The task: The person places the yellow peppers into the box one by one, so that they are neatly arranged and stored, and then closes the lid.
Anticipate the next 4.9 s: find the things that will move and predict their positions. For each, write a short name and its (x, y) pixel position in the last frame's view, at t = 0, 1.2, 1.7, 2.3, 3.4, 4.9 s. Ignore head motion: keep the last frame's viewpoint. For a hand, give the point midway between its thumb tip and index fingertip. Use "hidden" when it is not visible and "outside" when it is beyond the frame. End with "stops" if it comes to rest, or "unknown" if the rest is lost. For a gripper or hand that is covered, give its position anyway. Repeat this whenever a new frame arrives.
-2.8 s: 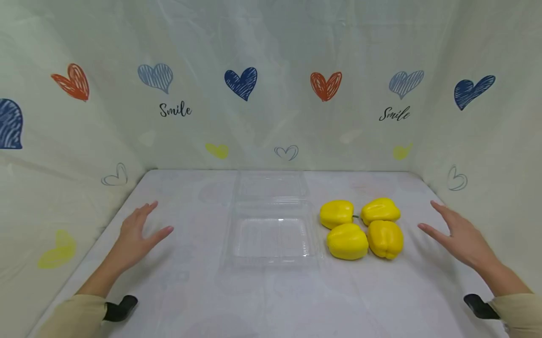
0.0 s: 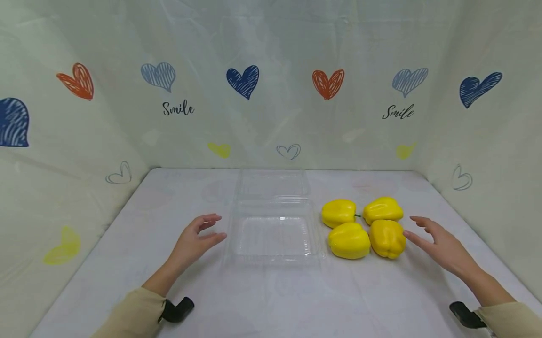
yellow bell pepper: (387, 238) (387, 238) (387, 238) (384, 239) (382, 234) (355, 210)
right hand: (409, 229) (403, 237) (400, 236) (392, 235) (389, 232) (361, 207)

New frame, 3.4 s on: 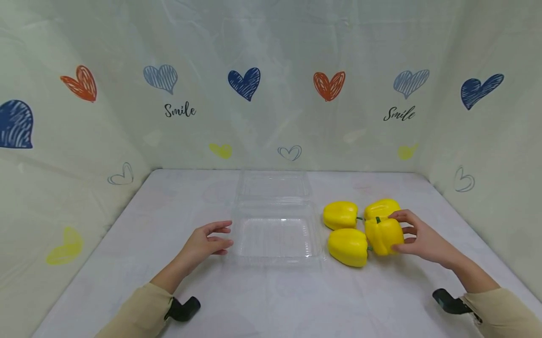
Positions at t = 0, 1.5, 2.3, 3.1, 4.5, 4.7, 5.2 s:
yellow bell pepper: (384, 236) (357, 211) (336, 202) (311, 198) (273, 200) (269, 202) (262, 208)
right hand: (390, 233) (362, 209) (340, 200) (314, 195) (273, 197) (270, 199) (261, 206)

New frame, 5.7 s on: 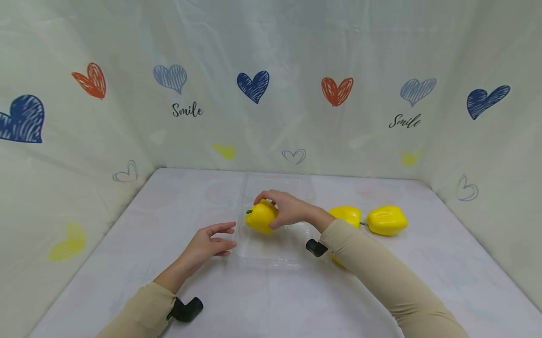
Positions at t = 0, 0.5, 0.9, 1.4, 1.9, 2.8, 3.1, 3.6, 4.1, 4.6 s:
right hand: (259, 217) (255, 225) (254, 223) (262, 215) (277, 215) (303, 216) (313, 217) (334, 217) (349, 224) (362, 235)

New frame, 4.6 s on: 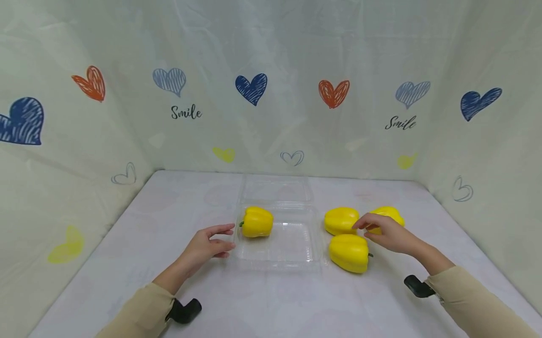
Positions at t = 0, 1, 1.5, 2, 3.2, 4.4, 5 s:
yellow bell pepper: (349, 253) (347, 252) (345, 251) (346, 250) (351, 237) (329, 219) (311, 215)
right hand: (359, 235) (362, 251) (355, 252) (352, 252) (353, 237) (329, 219) (310, 215)

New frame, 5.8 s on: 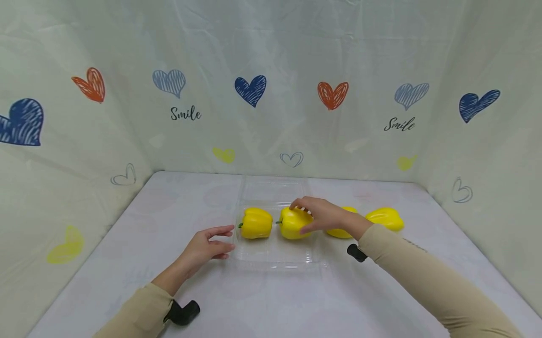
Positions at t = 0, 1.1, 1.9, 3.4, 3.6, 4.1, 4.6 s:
right hand: (293, 223) (299, 222) (327, 223) (342, 227) (347, 229) (346, 225) (334, 218)

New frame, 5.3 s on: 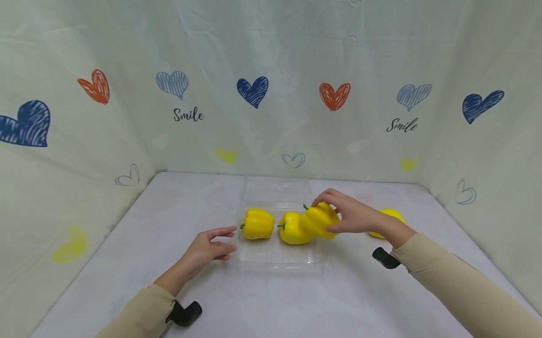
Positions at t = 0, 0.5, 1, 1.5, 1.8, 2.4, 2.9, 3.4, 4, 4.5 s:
yellow bell pepper: (322, 221) (301, 222) (273, 232) (259, 245) stops
right hand: (318, 220) (297, 221) (268, 233) (253, 248) (254, 245) (251, 255) (263, 242) (292, 234) (316, 231) (337, 227)

